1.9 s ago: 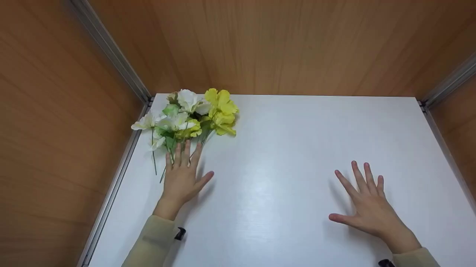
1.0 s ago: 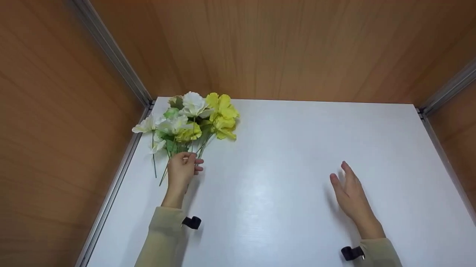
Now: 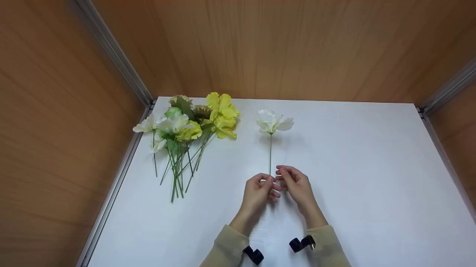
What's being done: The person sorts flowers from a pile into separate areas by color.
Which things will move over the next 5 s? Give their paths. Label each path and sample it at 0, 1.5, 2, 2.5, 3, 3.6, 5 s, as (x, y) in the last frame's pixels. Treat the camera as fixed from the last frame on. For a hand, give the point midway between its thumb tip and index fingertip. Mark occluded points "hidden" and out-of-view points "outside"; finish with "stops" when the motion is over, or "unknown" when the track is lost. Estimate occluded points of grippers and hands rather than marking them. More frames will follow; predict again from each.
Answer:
white flower: (272, 127) (353, 129) (387, 132) (396, 140) (406, 145) (415, 147) (423, 148)
white flower: (174, 127) (174, 127) (174, 127) (173, 127) (167, 127) (166, 128) (225, 126)
left hand: (271, 179) (201, 162) (168, 160) (165, 169) (167, 166) (168, 165) (228, 166)
right hand: (276, 169) (348, 167) (382, 172) (396, 179) (411, 183) (422, 186) (331, 174)

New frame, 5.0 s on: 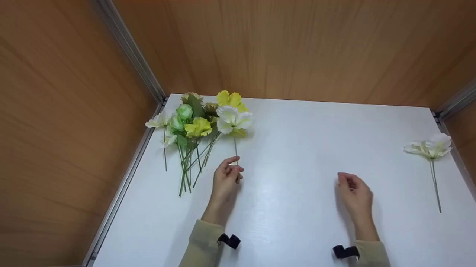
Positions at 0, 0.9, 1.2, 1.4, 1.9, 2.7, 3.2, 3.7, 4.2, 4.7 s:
white flower: (234, 123) (286, 134) (302, 131) (310, 129) (354, 127) (409, 140) stops
left hand: (235, 163) (287, 188) (290, 191) (285, 188) (243, 164) (202, 153) (201, 153) (209, 153) (212, 148) (240, 153)
right hand: (339, 176) (283, 174) (289, 171) (298, 169) (347, 164) (407, 176) (410, 180) (410, 180) (410, 180) (349, 161)

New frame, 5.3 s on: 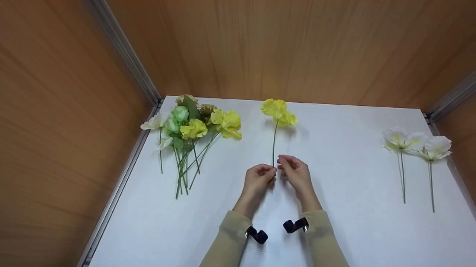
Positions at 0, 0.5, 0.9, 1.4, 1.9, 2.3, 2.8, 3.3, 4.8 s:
yellow flower: (278, 115) (284, 119) (294, 115) (310, 115) (335, 126) (338, 128) (331, 128) (325, 128) (327, 130)
yellow flower: (226, 121) (226, 121) (226, 121) (226, 121) (226, 121) (226, 121) (226, 121) (225, 121) (250, 110)
left hand: (272, 170) (278, 174) (280, 176) (257, 164) (214, 150) (196, 152) (192, 159) (192, 162) (247, 168)
right hand: (276, 158) (274, 160) (278, 158) (300, 159) (324, 166) (332, 168) (324, 169) (320, 170) (287, 164)

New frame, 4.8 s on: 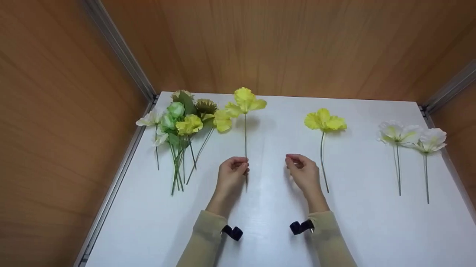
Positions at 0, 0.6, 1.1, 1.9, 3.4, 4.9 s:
yellow flower: (245, 105) (270, 115) (278, 109) (322, 105) (331, 117) (332, 117)
yellow flower: (221, 122) (221, 122) (221, 122) (221, 122) (221, 122) (236, 113)
left hand: (244, 163) (271, 176) (276, 180) (226, 159) (190, 165) (236, 168)
right hand: (284, 158) (268, 163) (272, 161) (314, 153) (325, 160) (285, 161)

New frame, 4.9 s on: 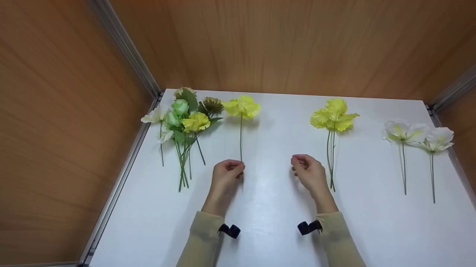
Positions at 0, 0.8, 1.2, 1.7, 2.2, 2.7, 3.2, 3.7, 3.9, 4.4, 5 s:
yellow flower: (242, 110) (286, 115) (288, 110) (304, 109) (311, 116) stops
pale green rose with leaves: (180, 108) (180, 108) (180, 108) (180, 108) (180, 108) (180, 108) (180, 108) (180, 108) (178, 109) (178, 105) (223, 105)
left hand: (240, 166) (273, 178) (277, 182) (247, 169) (224, 164) (198, 156) (180, 157) (177, 165) (178, 163) (185, 152) (228, 157)
right hand: (289, 159) (271, 160) (275, 158) (294, 154) (303, 156) (304, 158) (304, 158) (305, 159) (305, 160) (304, 160) (293, 155)

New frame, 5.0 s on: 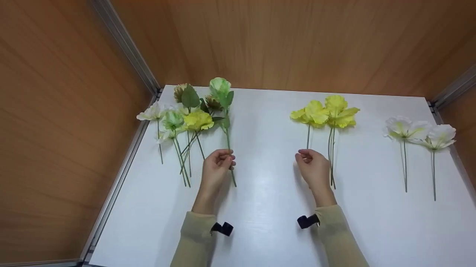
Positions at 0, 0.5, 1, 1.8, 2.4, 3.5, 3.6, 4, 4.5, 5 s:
pale green rose with leaves: (222, 103) (273, 113) (280, 111) (278, 121) (273, 122) stops
yellow flower: (198, 121) (198, 121) (198, 121) (198, 121) (198, 121) (197, 121) (189, 115) (183, 107) (247, 116) (279, 123)
left hand: (228, 155) (266, 167) (256, 165) (217, 156) (190, 153) (178, 157) (180, 154) (193, 149) (243, 162) (271, 174)
right hand: (294, 153) (264, 156) (271, 153) (268, 154) (263, 155) (276, 158) (277, 158) (276, 159) (265, 159) (270, 158)

